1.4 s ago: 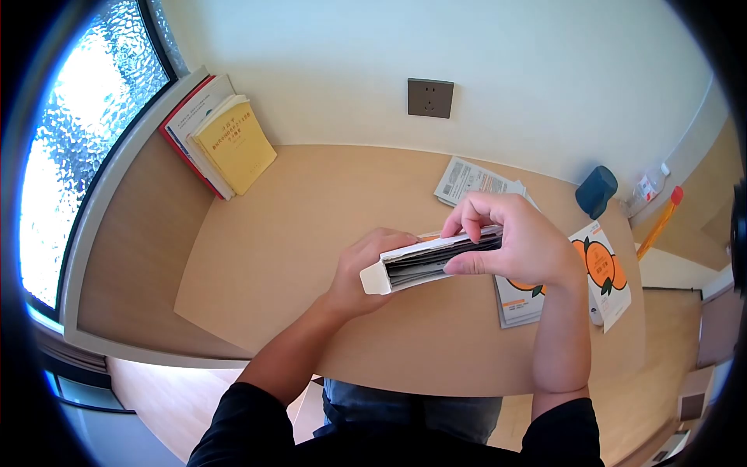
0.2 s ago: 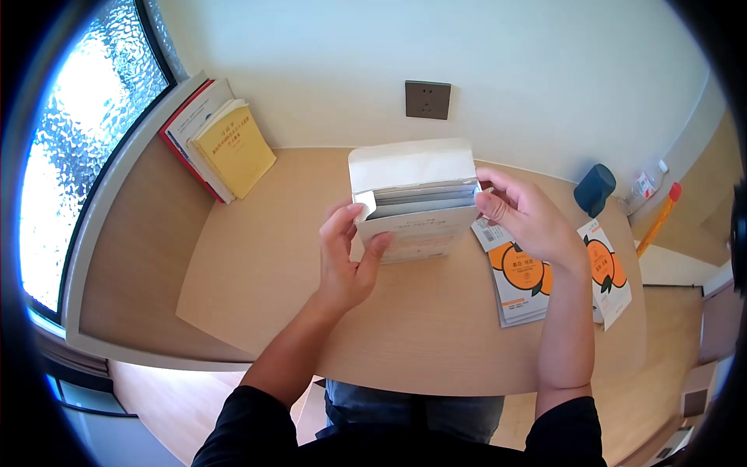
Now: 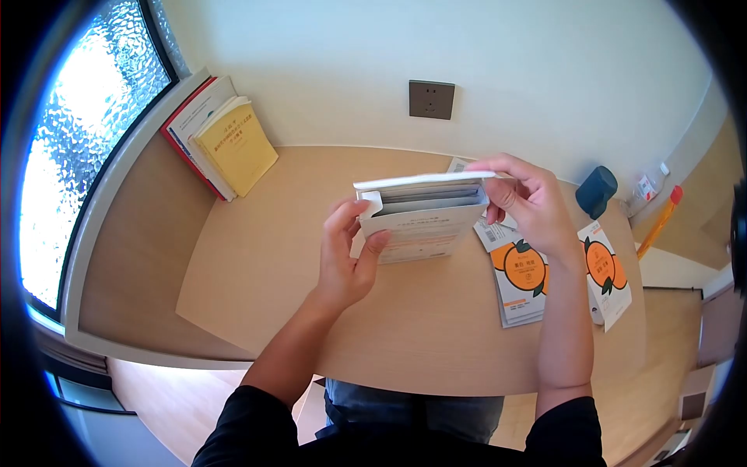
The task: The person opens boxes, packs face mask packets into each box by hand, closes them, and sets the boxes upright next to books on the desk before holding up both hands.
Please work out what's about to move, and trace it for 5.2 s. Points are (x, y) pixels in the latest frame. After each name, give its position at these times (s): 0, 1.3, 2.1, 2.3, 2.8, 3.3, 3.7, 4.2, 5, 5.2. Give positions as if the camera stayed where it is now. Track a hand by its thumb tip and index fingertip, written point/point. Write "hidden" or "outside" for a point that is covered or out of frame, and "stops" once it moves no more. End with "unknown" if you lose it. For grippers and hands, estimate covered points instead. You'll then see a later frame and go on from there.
white mask box with orange print: (420, 222) (412, 220) (415, 216) (409, 203) (385, 199) (314, 166) (259, 151) (246, 148) stops
left hand: (384, 234)/(363, 201) (381, 231)/(373, 205) (384, 233)/(359, 191) (387, 229)/(350, 189) (368, 212)/(328, 176) (310, 195)/(289, 175) (259, 182)/(238, 173) (251, 177)/(232, 185) (254, 175)/(230, 187) (254, 174)/(226, 188)
right hand: (483, 183)/(469, 175) (458, 193)/(452, 176) (460, 199)/(449, 175) (448, 205)/(470, 147) (401, 239)/(409, 208) (413, 244)/(418, 214) (412, 247)/(412, 227) stops

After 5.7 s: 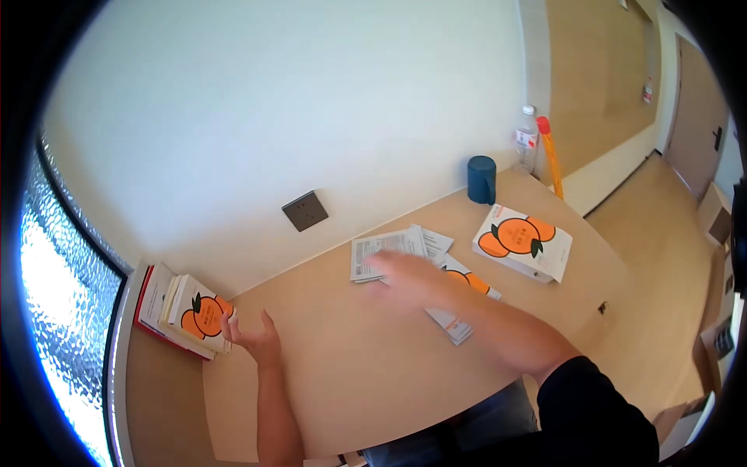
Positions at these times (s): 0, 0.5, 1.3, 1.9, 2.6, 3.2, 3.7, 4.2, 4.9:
white mask box with orange print: (522, 243) (522, 243) (516, 239) (514, 249) (330, 298) (325, 290) (313, 281) (298, 291) (296, 296)
left hand: (260, 313)/(235, 316) (316, 308)/(297, 299) (309, 308)/(294, 301) (316, 316)/(307, 304) (351, 332)/(319, 345) (332, 320)/(299, 322) (309, 318)/(277, 307) (309, 315)/(264, 312) (302, 316)/(256, 312)
right hand: (372, 287)/(373, 266) (574, 271)/(581, 265) (558, 256)/(564, 265) (548, 261)/(548, 260) (315, 334)/(317, 322) (335, 272)/(328, 239) (344, 229)/(351, 219) (409, 272)/(410, 256) (396, 427)/(350, 442)

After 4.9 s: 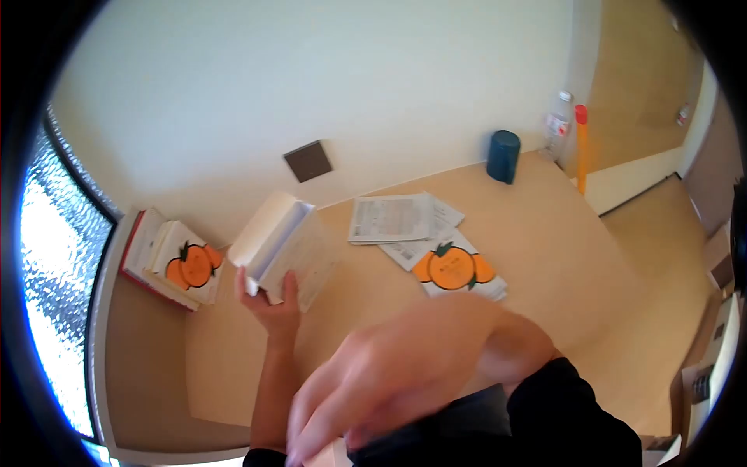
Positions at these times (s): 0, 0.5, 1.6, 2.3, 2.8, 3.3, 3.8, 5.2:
white mask box with orange print: (286, 253) (287, 254) (283, 254) (285, 253) (284, 252) (284, 251) (297, 252) (308, 258)
face mask packet: (390, 218) (390, 218) (390, 218) (390, 218) (375, 221) (370, 217) (382, 210) (253, 258)
left hand: (289, 277)/(239, 268) (283, 277)/(237, 268) (290, 275)/(238, 266) (293, 275)/(244, 265) (292, 276)/(242, 264) (293, 276)/(244, 265) (307, 282)/(261, 275) (317, 286)/(277, 279)
right hand: (368, 452)/(310, 457) (402, 446)/outside (380, 249)/(375, 221) (399, 236)/(422, 212) (404, 234)/(422, 217) (401, 210)/(401, 192) (394, 178)/(391, 171) (319, 223)/(309, 213)

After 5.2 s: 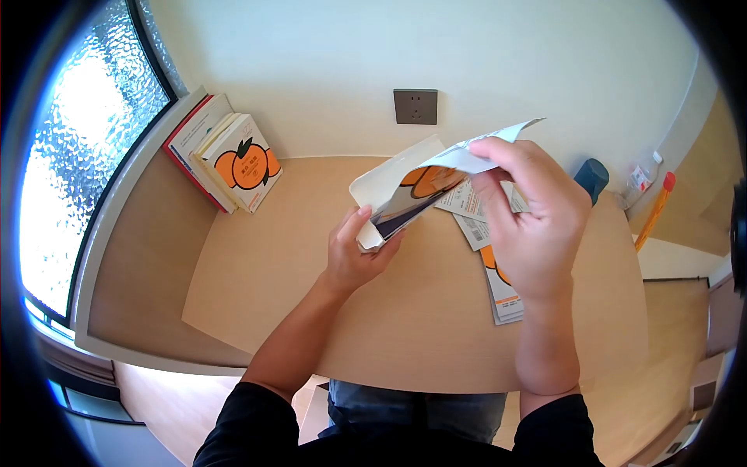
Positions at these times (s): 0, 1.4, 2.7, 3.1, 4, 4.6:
face mask packet: (467, 198) (474, 196) (483, 168) (466, 173) (451, 187) hidden
right hand: (479, 165)/(482, 149) (498, 206)/(508, 205) (532, 165)/(521, 139) (509, 166)/(502, 147) (477, 176)/(468, 159) (498, 154)/(492, 133)

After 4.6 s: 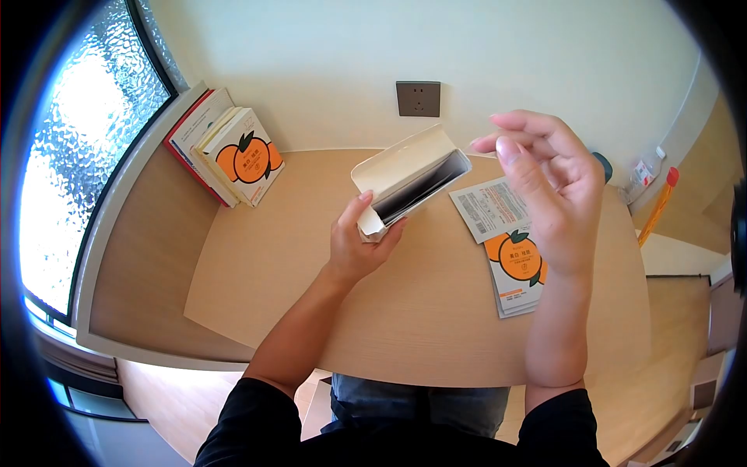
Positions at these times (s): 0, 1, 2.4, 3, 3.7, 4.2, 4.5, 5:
face mask packet: (493, 209) (483, 200) (528, 116) (470, 154) (470, 169) (425, 193) hidden hidden
right hand: (504, 143)/(497, 123) (495, 215)/(494, 213) (542, 136)/(534, 105) (491, 156)/(478, 129) (487, 156)/(477, 143) (489, 153)/(477, 124) (521, 144)/(500, 119) (447, 199)/(443, 189)

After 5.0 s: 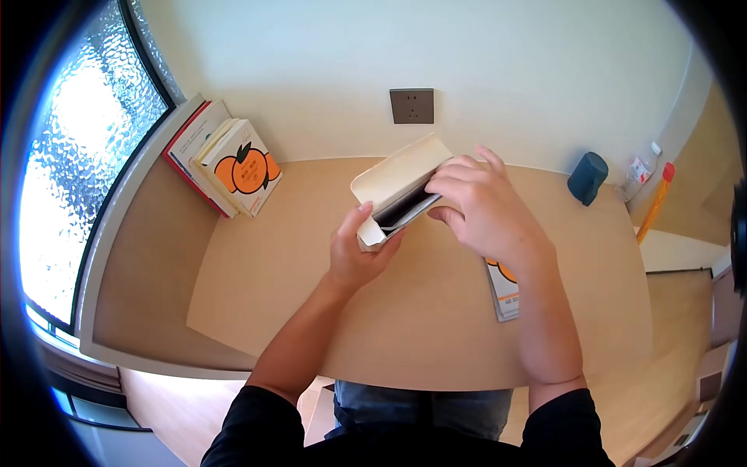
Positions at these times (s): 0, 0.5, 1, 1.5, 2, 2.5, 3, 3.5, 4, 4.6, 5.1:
face mask packet: (507, 278) (507, 278) (507, 278) (507, 278) (507, 278) (507, 278) (507, 278) (507, 278) (513, 264) (513, 185) (524, 133)
right hand: (441, 206)/(437, 196) (449, 285)/(436, 252) (570, 459)/outside (562, 436)/(573, 411) (579, 434)/outside (691, 237)/(673, 245) (650, 173)/(565, 143) (504, 242)/(522, 222) (517, 220)/(526, 207) (540, 165)/(540, 157) (590, 116)/(591, 113)

